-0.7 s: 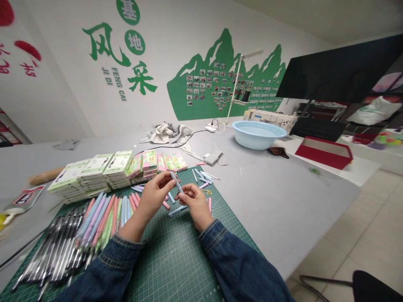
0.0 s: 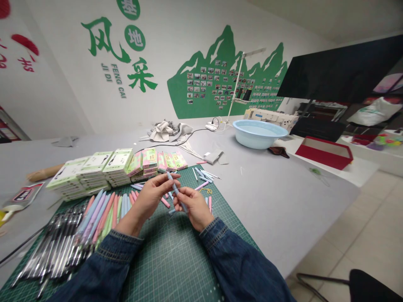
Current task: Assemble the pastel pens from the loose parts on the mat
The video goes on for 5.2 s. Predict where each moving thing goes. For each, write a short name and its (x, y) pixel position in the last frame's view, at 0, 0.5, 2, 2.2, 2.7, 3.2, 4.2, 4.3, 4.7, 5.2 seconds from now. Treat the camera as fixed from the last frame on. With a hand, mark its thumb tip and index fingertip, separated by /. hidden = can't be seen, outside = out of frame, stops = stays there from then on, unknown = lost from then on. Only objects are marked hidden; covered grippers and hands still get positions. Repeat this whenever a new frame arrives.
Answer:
light blue pen: (174, 187) (178, 192) (176, 195) (172, 185) (169, 185) (120, 197) (125, 211) stops
bunch of loose pastel pen parts: (200, 180) (200, 180) (200, 180) (200, 180) (200, 180) (200, 180) (200, 180) (200, 180) (184, 190) (183, 188)
left hand: (175, 181)/(178, 176) (176, 181)/(178, 178) (171, 181)/(174, 178) (160, 178)/(163, 174) (160, 179)/(162, 176) (128, 188)/(125, 187) (182, 206)/(182, 205) (182, 202)/(183, 201) (162, 181)/(152, 177) (169, 184)/(161, 178)
right hand: (177, 193)/(175, 195) (181, 188)/(174, 196) (177, 193)/(172, 196) (182, 191)/(174, 182) (181, 193)/(174, 187) (190, 185)/(189, 186) (208, 195)/(208, 194) (208, 194)/(207, 193) (204, 179)/(207, 169) (194, 184)/(198, 173)

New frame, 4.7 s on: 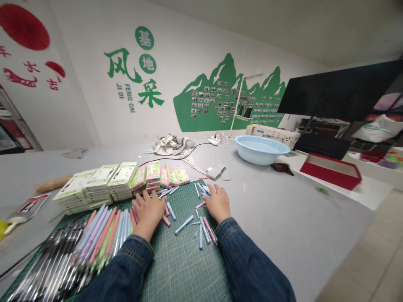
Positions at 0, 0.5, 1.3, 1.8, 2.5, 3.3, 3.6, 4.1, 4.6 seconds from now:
bunch of loose pastel pen parts: (186, 207) (185, 206) (187, 213) (187, 213) (182, 216) (185, 215) (182, 217) (179, 212) (190, 215)
left hand: (164, 197)/(154, 192) (170, 200)/(162, 193) (176, 197)/(175, 192) (180, 209)/(181, 204) (154, 200)/(155, 197) unknown
right hand: (206, 196)/(209, 186) (196, 201)/(200, 189) (200, 203)/(202, 196) (202, 203)/(204, 195) (200, 204)/(202, 197) (202, 203)/(204, 197) (198, 209)/(195, 201) (190, 224)/(184, 223) (207, 207)/(201, 204)

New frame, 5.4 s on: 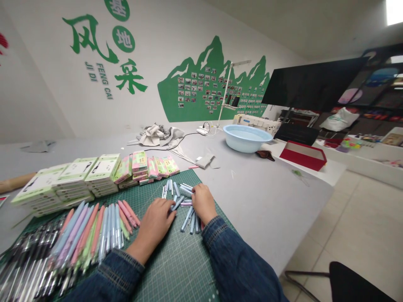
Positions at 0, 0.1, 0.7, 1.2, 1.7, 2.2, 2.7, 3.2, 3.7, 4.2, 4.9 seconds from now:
light blue pen barrel: (189, 190) (190, 188) (191, 183) (193, 188) (206, 182) (206, 182) (209, 181) (208, 183) (207, 183) (207, 184) (198, 192)
left hand: (175, 211)/(176, 207) (177, 211)/(176, 208) (156, 202)/(155, 204) (154, 204)/(154, 208) (145, 195)/(145, 196) (165, 192)/(165, 191) (166, 189)/(166, 190) (192, 206)/(192, 207) (188, 207)/(189, 207) (187, 206)/(190, 207) (181, 190)/(182, 191)
right hand: (195, 194)/(192, 193) (196, 194)/(194, 192) (190, 190)/(189, 188) (193, 188)/(193, 185) (205, 182)/(210, 172) (206, 182)/(210, 174) (209, 181)/(214, 172) (207, 183)/(212, 174) (207, 183)/(211, 174) (207, 184)/(210, 175) (192, 193)/(191, 191)

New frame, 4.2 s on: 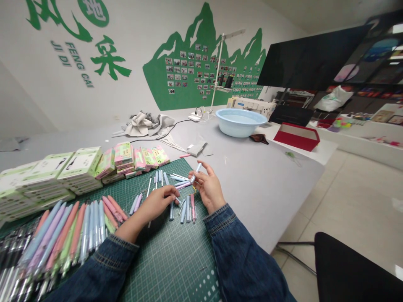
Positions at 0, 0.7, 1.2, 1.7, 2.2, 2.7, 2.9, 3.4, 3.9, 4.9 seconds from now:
light blue pen barrel: (196, 173) (186, 182) (197, 178) (196, 177) (191, 179) (190, 182) (186, 182) (185, 184) (182, 191) (166, 189)
left hand: (175, 197)/(180, 197) (167, 181)/(168, 182) (176, 204)/(176, 205) (176, 203)/(177, 206) (169, 189)/(169, 187) (170, 189)/(172, 188) (171, 189)/(172, 188) (170, 189)/(171, 183) (166, 185)/(167, 179) (162, 183)/(164, 180)
right hand: (195, 172)/(200, 162) (178, 184)/(178, 181) (186, 178)/(186, 180) (185, 181)/(184, 179) (181, 184)/(178, 181) (179, 185)/(177, 184) (175, 186)/(175, 185) (173, 183)/(175, 186) (174, 179)/(171, 184) (163, 195)/(165, 187)

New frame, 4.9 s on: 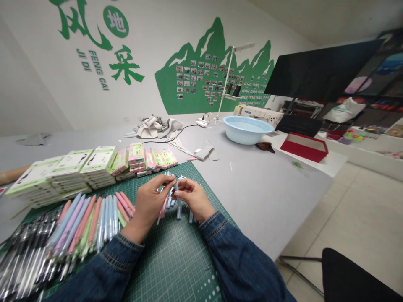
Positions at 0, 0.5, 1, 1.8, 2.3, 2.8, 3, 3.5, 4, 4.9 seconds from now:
light blue pen barrel: (177, 189) (183, 183) (191, 179) (191, 178) (191, 178) (189, 180) (188, 180) (186, 182) (181, 185) (177, 188)
white pen refill: hidden hidden (157, 187) (157, 187) (157, 187) (157, 187) (157, 187) (163, 180) (165, 171) (170, 174)
left hand: (174, 183)/(175, 180) (168, 176)/(172, 171) (149, 192)/(149, 193) (162, 185)/(160, 186) (160, 188)/(156, 190) (153, 194)/(152, 197) (153, 201)/(152, 200) (164, 181)/(165, 176) (169, 170)/(174, 172) (172, 173)/(174, 176)
right hand: (175, 194)/(176, 186) (181, 187)/(183, 181) (189, 181)/(192, 176) (189, 181)/(192, 176) (189, 182)/(191, 177) (187, 183)/(189, 179) (186, 184)/(188, 179) (185, 185)/(186, 180) (179, 190)/(180, 183) (177, 190)/(175, 184)

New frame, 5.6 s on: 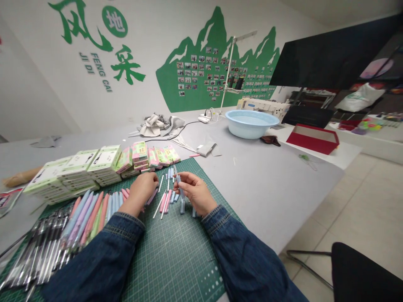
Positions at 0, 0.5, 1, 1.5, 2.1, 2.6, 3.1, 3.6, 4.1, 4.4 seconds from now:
left hand: (158, 182)/(158, 182) (156, 183)/(156, 185) (164, 159)/(167, 157) (167, 160)/(171, 160) (171, 171)/(174, 167) (174, 166)/(171, 174) (175, 169)/(176, 172) (174, 171)/(174, 174) (158, 171)/(157, 174) (150, 195)/(147, 198)

